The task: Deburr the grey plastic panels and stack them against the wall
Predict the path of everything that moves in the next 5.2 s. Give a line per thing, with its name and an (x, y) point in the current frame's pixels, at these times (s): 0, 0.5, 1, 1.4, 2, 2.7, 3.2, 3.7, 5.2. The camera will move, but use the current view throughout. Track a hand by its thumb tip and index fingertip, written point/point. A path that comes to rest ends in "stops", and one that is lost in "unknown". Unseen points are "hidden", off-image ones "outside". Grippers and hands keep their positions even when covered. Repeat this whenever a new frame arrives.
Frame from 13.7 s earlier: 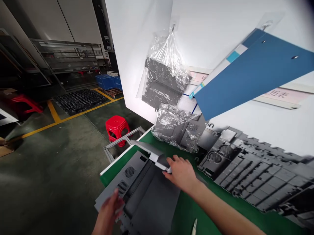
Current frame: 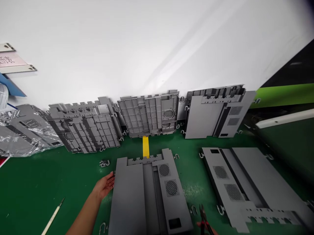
red and black cutting pliers: hidden outside (197, 233) (193, 230) (193, 234) outside (194, 232) (192, 224) (193, 229)
left hand: (114, 173)/(114, 174) (115, 171)/(114, 171) (116, 170)/(111, 171) (139, 160)/(134, 156) (155, 155)/(151, 158) (155, 155)/(151, 159) (156, 156)/(151, 158) (157, 158)/(152, 158) (154, 160)/(149, 160)

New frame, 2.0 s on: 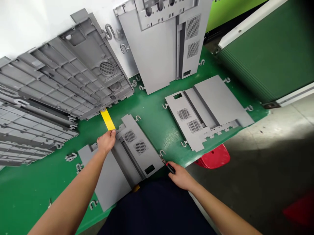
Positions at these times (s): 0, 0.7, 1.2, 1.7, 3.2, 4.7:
left hand: (114, 131)/(115, 134) (115, 130)/(115, 135) (116, 131)/(115, 134) (118, 132)/(116, 134) (117, 136)/(114, 136) (118, 138)/(115, 142)
right hand: (171, 173)/(166, 163) (174, 176)/(167, 164) (171, 174)/(165, 163) (167, 167)/(168, 167) (168, 169)/(169, 172) (170, 171)/(171, 173)

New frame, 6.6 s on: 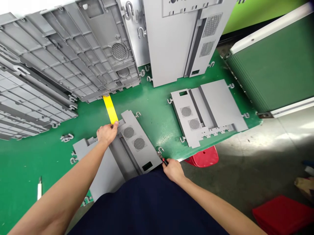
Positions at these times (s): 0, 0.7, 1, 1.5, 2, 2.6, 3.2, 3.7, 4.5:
red and black cutting pliers: (164, 161) (164, 160) (163, 160) (164, 159) (163, 158) (163, 157) (165, 160) (156, 134) (142, 125)
right hand: (163, 163)/(165, 167) (163, 162)/(164, 166) (163, 164)/(163, 164) (164, 165)/(165, 162) (166, 163)/(167, 161) (165, 162)/(166, 163) (164, 165)/(166, 167) (157, 140)/(156, 139) (143, 133)/(144, 131)

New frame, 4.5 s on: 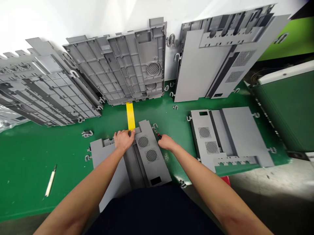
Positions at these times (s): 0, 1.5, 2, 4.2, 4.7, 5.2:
grey plastic panel with round vents: (131, 163) (131, 163) (131, 163) hidden hidden (124, 158)
red and black cutting pliers: (158, 135) (156, 133) (155, 133) (173, 170) (177, 174) (173, 181)
right hand: (159, 143)/(159, 142) (153, 129)/(155, 138) (148, 132)/(156, 139) (166, 168)/(168, 172) (169, 176)/(172, 176) (166, 185)/(168, 184)

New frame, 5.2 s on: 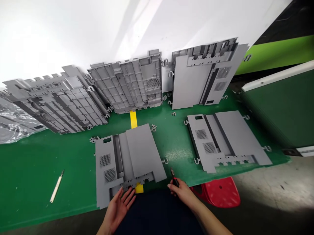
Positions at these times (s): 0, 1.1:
red and black cutting pliers: (175, 181) (169, 162)
left hand: (124, 188)/(125, 185) (132, 171)/(129, 159)
right hand: (169, 185)/(170, 185) (164, 162)/(169, 167)

